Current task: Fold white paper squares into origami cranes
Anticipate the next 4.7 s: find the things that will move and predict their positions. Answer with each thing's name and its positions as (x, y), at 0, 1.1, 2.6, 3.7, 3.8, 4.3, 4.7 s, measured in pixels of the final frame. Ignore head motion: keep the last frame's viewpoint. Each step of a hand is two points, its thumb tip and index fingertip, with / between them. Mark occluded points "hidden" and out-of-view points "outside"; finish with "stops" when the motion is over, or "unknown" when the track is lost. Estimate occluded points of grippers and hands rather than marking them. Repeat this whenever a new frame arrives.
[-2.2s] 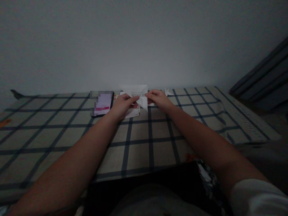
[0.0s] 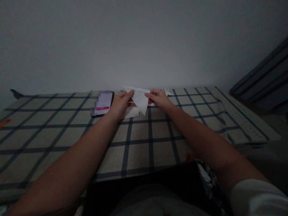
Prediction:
white printed paper sheet: (140, 98) (138, 100) (136, 98) (136, 84) (136, 85) (139, 97) (141, 107)
left hand: (136, 91)/(136, 95) (140, 96)/(138, 94) (141, 99)/(140, 97) (141, 95)/(139, 100) (138, 94)/(137, 99) (138, 95)/(137, 101) (140, 97)/(140, 98)
right hand: (143, 93)/(149, 97) (142, 96)/(145, 95) (145, 96)/(142, 94) (140, 93)/(143, 97) (142, 92)/(144, 97) (141, 98)/(141, 98) (140, 97)/(141, 95)

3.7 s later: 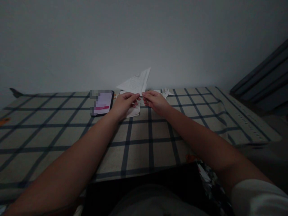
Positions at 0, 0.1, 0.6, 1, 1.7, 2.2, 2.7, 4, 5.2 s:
white printed paper sheet: (136, 83) (137, 85) (139, 97) (142, 107) (141, 110) stops
left hand: (141, 95)/(139, 99) (139, 94)/(137, 99) (139, 94)/(138, 101) (141, 97)/(141, 98) (140, 99)/(140, 101) (140, 101)/(140, 102) (139, 99)/(139, 100) (143, 102)/(141, 103) (143, 103)/(140, 105)
right hand: (141, 93)/(143, 97) (142, 91)/(144, 96) (142, 97)/(141, 98) (140, 97)/(141, 95) (142, 99)/(142, 99) (141, 100)/(142, 101) (141, 98)/(140, 99) (142, 101)/(143, 102) (142, 101)/(142, 103)

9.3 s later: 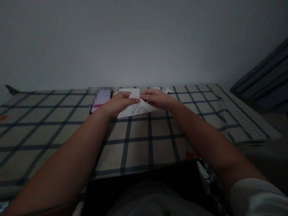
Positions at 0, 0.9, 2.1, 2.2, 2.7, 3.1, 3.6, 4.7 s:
white printed paper sheet: (137, 108) (136, 109) (136, 110) (136, 110) (135, 110) (135, 108) (128, 94) (136, 95)
left hand: (141, 102)/(139, 103) (142, 104)/(141, 103) (142, 106)/(142, 105) (143, 106)/(142, 105) (144, 108)/(143, 105) (140, 104)/(141, 102) (127, 85)/(124, 86) (139, 96)/(138, 94)
right hand: (140, 98)/(141, 100) (140, 102)/(140, 103) (141, 101)/(140, 103) (141, 102)/(141, 103) (141, 105)/(142, 106) (140, 100)/(141, 101) (148, 99)/(150, 101) (143, 88)/(142, 96)

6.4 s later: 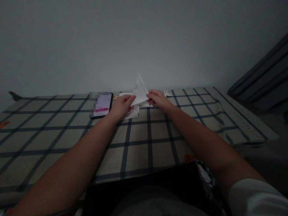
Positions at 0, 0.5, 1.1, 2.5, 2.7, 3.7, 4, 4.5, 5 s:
white printed paper sheet: (140, 92) (138, 92) (139, 93) (133, 92) (134, 92) (137, 91) (135, 88) (139, 90) (140, 90)
left hand: (137, 96)/(136, 103) (134, 95)/(137, 101) (139, 98)/(136, 87) (129, 93)/(129, 86) (128, 93)/(130, 86) (138, 96)/(137, 97) (136, 94)/(135, 95) (141, 98)/(138, 98) (141, 99)/(139, 102)
right hand: (146, 95)/(147, 98) (145, 94)/(147, 100) (140, 98)/(141, 102) (148, 97)/(141, 93) (146, 99)/(141, 94) (145, 94)/(150, 99) (144, 95)/(144, 93) (142, 97)/(144, 99) (142, 99)/(142, 99)

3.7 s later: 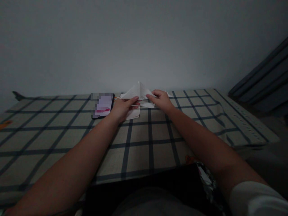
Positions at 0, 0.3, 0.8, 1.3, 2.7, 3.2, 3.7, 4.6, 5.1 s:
white printed paper sheet: (139, 92) (136, 89) (140, 91) (141, 91) (141, 98) (141, 98) (141, 98) (140, 96) (142, 98)
left hand: (139, 97)/(138, 98) (137, 95)/(136, 96) (142, 99)/(139, 99) (142, 100)/(140, 103) (141, 105)/(140, 102) (141, 105)/(139, 107) (141, 106)/(138, 109) (141, 99)/(139, 100) (140, 99)/(140, 98)
right hand: (146, 95)/(151, 100) (145, 96)/(145, 94) (143, 98)/(145, 100) (143, 100)/(143, 100) (143, 104)/(141, 102) (144, 105)/(142, 105) (142, 104)/(142, 104) (142, 99)/(143, 101) (143, 98)/(147, 97)

